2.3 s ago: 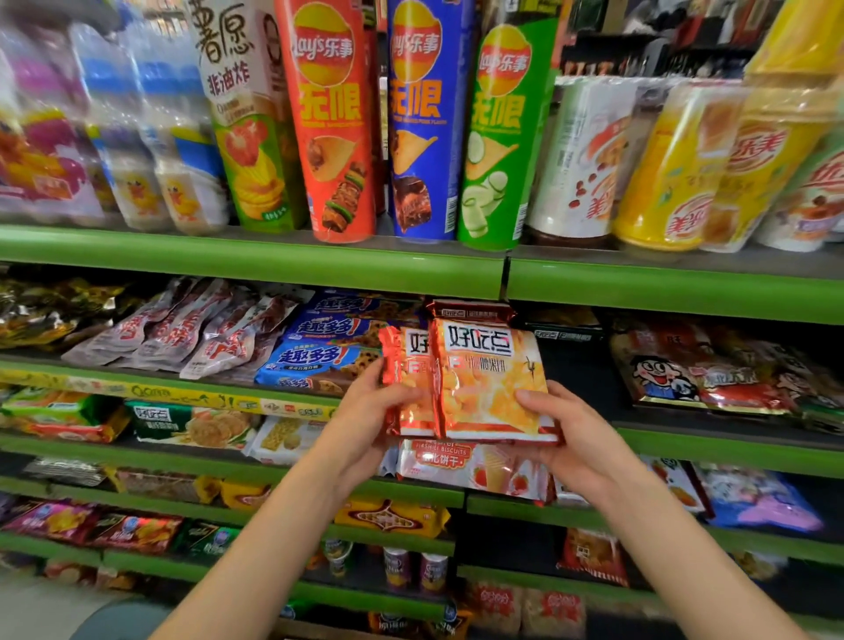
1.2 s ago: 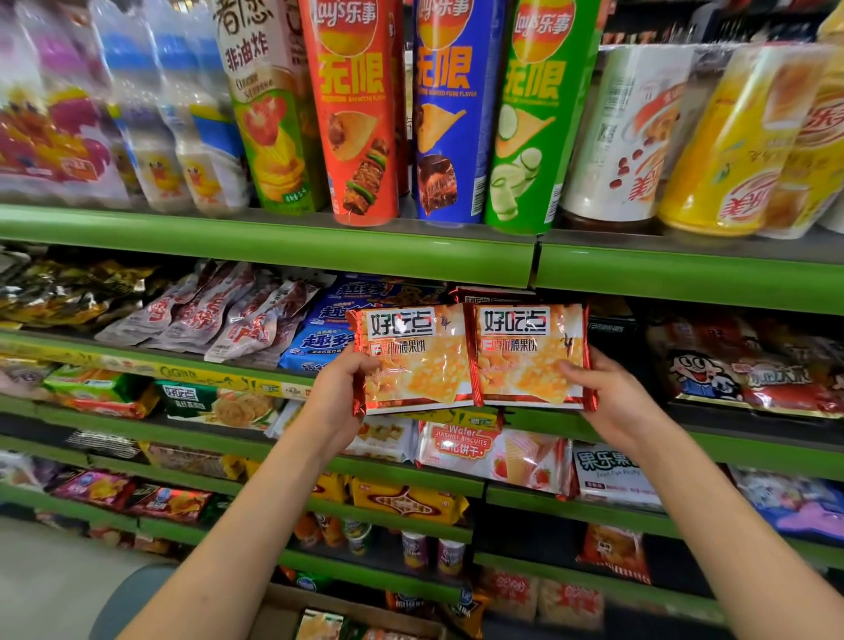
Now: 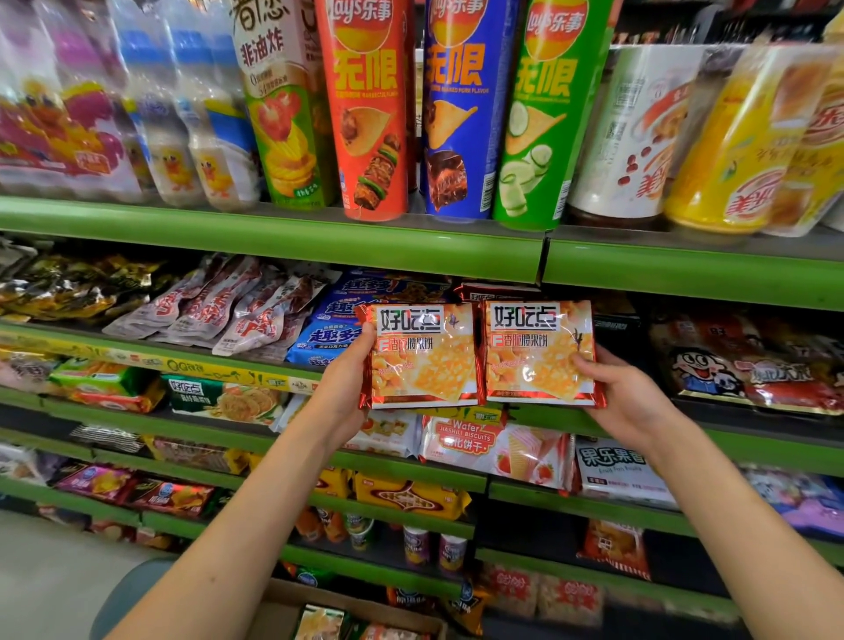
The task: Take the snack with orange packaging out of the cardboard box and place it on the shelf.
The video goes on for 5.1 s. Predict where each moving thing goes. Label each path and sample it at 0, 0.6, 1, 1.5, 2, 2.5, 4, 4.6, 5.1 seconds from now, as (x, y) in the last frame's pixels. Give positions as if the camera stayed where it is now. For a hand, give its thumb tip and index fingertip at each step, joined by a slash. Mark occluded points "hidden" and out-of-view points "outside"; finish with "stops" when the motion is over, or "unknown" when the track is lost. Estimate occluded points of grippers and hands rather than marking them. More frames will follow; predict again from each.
orange-red cracker packet: (539, 352) (538, 352) (538, 352) (537, 350) (532, 366) (526, 377) (495, 359) stops
orange-red cracker packet: (421, 355) (421, 354) (422, 353) (421, 352) (496, 323) (518, 327) (499, 319) stops
left hand: (372, 322)/(403, 330) (371, 324)/(404, 332) (373, 323)/(404, 330) (372, 321)/(404, 332) (454, 288)/(470, 304) (513, 382)/(517, 319) (347, 522)/(345, 512) outside outside
right hand: (568, 364)/(557, 343) (567, 364)/(555, 342) (567, 365)/(554, 342) (565, 360)/(557, 342) (564, 329)/(544, 337) (535, 396)/(552, 325) (401, 498)/(392, 486) outside outside

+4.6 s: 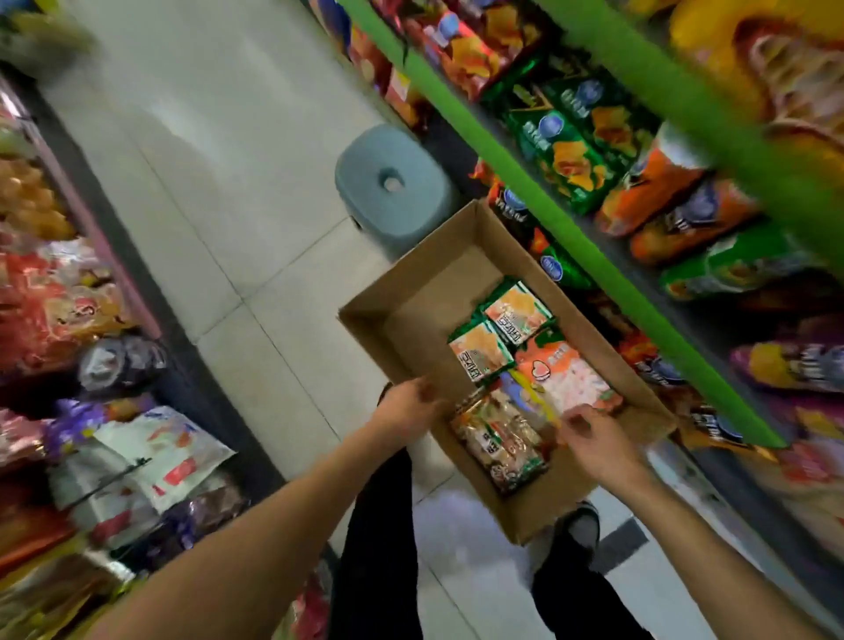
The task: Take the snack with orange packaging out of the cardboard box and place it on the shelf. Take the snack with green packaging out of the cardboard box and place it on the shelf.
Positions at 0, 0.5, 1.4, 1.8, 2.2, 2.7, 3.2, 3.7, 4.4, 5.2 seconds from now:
green cracker packet: (480, 351) (479, 353) (491, 325) outside hidden hidden hidden hidden hidden hidden
left hand: (448, 403)/(446, 398) (479, 334)/(473, 340) (455, 285)/(461, 278) unknown
right hand: (558, 432)/(562, 430) (483, 344)/(484, 362) (504, 319)/(502, 326) unknown

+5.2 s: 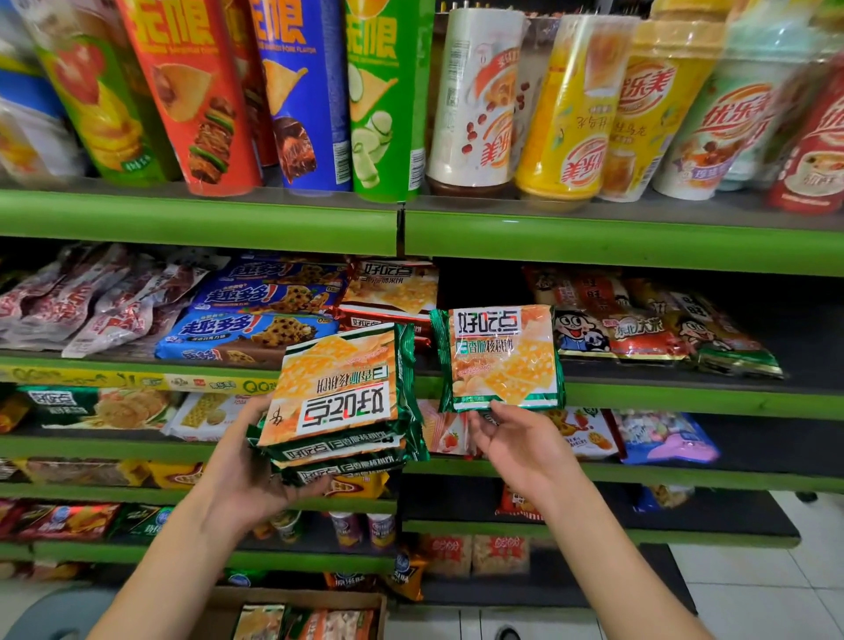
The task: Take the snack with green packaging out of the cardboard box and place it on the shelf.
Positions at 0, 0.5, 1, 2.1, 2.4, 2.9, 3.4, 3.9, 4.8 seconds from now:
green cracker packet: (336, 387) (337, 382) (334, 381) (346, 380) (352, 378) (353, 380) (355, 379) (358, 377) (367, 376)
green cracker packet: (342, 446) (341, 444) (339, 440) (350, 439) (355, 436) (360, 435) (362, 435) (365, 433) (372, 433)
green cracker packet: (348, 468) (348, 466) (345, 463) (358, 463) (363, 461) (366, 461) (367, 461) (370, 460) (376, 460)
green cracker packet: (500, 358) (500, 357) (501, 357) (504, 319) (487, 319) (486, 296) (489, 307) (479, 292) (471, 285)
left hand: (284, 397)/(310, 411) (283, 395)/(310, 409) (286, 396)/(311, 409) (299, 395)/(323, 409) (300, 396)/(327, 407) (306, 393)/(330, 408) (310, 402)/(330, 408) (309, 392)/(334, 408) (321, 392)/(344, 409)
right hand: (483, 406)/(485, 401) (492, 407)/(493, 402) (494, 406)/(496, 403) (503, 332)/(502, 340) (500, 353)/(484, 364) (500, 337)/(490, 313) (507, 341)/(502, 333) (494, 316)/(488, 309) (488, 282)/(483, 285)

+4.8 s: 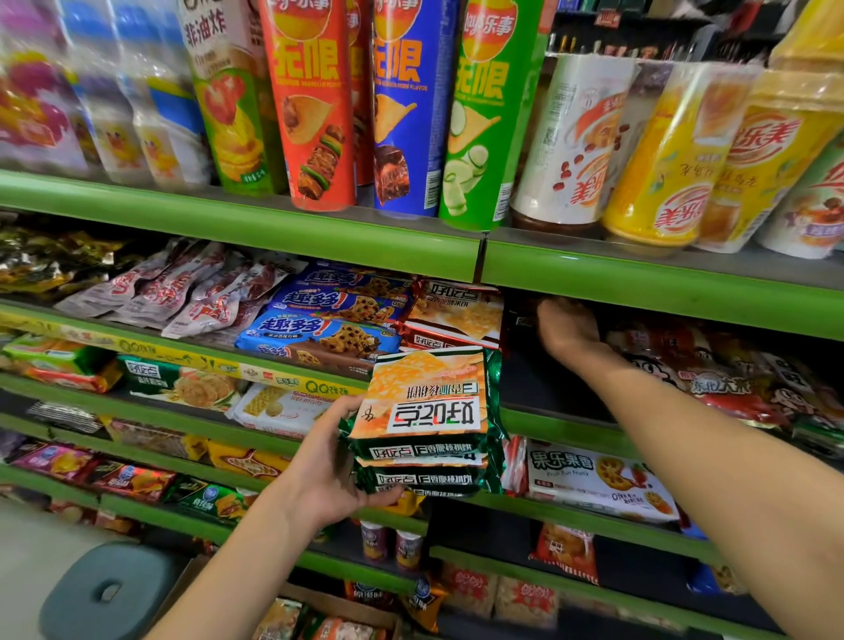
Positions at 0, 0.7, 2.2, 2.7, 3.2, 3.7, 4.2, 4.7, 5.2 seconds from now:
green cracker packet: (425, 395) (449, 429) (454, 427) (490, 445) (474, 410) (528, 405) (512, 390) (506, 384) (507, 384)
green cracker packet: (422, 453) (447, 495) (399, 486) (412, 472) (440, 482) (410, 447) (392, 387) stops
green cracker packet: (423, 480) (446, 506) hidden hidden hidden hidden hidden hidden hidden
left hand: (380, 404)/(398, 423) (400, 414)/(418, 429) (393, 430)/(403, 427) (393, 438)/(411, 447) (408, 447)/(410, 439) (368, 432)/(369, 411) (360, 364)/(367, 349) (357, 355)/(368, 365) (358, 354)/(369, 365)
right hand: (552, 315)/(546, 317) (459, 432)/(474, 390) (470, 460)/(503, 403) (516, 407)/(502, 389) (516, 403)/(498, 415) (570, 411)/(556, 385) (553, 396)/(540, 373) (545, 392)/(532, 371) (545, 391)/(534, 370)

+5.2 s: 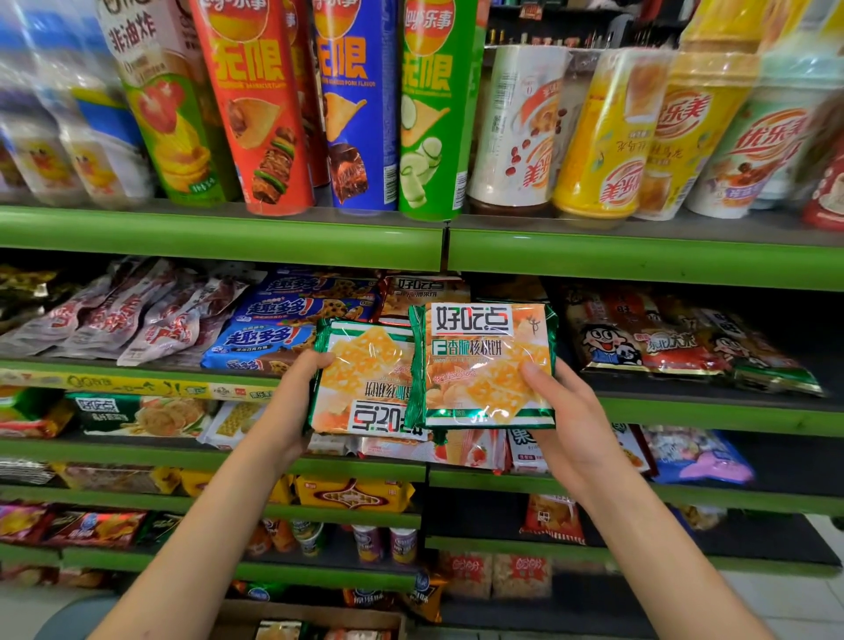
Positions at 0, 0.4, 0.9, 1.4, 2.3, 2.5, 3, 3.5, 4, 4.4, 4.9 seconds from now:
green cracker packet: (485, 364) (487, 363) (486, 362) (486, 364) (522, 292) stops
green cracker packet: (369, 380) (370, 381) (368, 381) (368, 381) (365, 380) (366, 378) (373, 380) (427, 412) (458, 376) (408, 375) (361, 379)
green cracker packet: hidden hidden hidden hidden hidden hidden hidden hidden (505, 421) (472, 401) (529, 353)
left hand: (335, 356)/(347, 366) (336, 355)/(349, 367) (338, 358)/(353, 366) (336, 360)/(351, 366) (327, 354)/(339, 364) (328, 353)/(340, 364) (335, 350)/(347, 361) (412, 350)/(421, 328) (386, 407)/(408, 391) (394, 392)/(394, 385) (316, 343)/(330, 351)
right hand: (521, 366)/(508, 349) (524, 364)/(509, 346) (524, 363)/(510, 347) (520, 363)/(507, 351) (531, 306)/(542, 299) (525, 304)/(523, 303) (507, 304)/(501, 301) (444, 365)/(428, 331) (489, 380)/(476, 368) (486, 380)/(462, 374) (578, 362)/(549, 353)

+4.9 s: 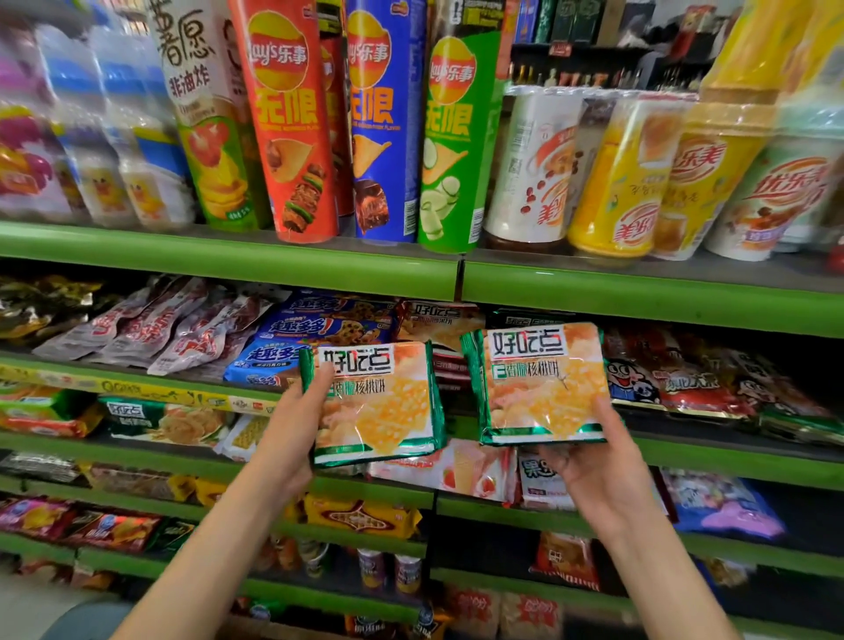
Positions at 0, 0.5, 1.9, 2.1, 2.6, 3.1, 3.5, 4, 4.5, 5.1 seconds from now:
green cracker packet: (373, 401) (417, 396) (407, 385) (411, 386) (416, 385) (416, 386) (389, 365) (545, 390) (537, 350) (533, 357)
green cracker packet: (541, 385) (540, 392) (535, 390) (540, 390) (543, 389) (539, 390) (553, 399) (552, 446) (542, 395) (524, 398)
left hand: (332, 364)/(345, 372) (349, 351)/(392, 366) (344, 345)/(386, 356) (350, 343)/(392, 356) (357, 343)/(400, 356) (356, 342)/(400, 359) (335, 343)/(373, 355) (471, 349)/(490, 358) (519, 380)/(484, 342) (445, 367)/(428, 314)
right hand: (590, 398)/(561, 386) (592, 401)/(562, 388) (584, 406)/(559, 393) (586, 406)/(562, 393) (591, 404)/(568, 392) (584, 400)/(562, 391) (594, 410)/(578, 402) (616, 400)/(566, 393) (589, 369)/(569, 365) (536, 401)/(562, 349)

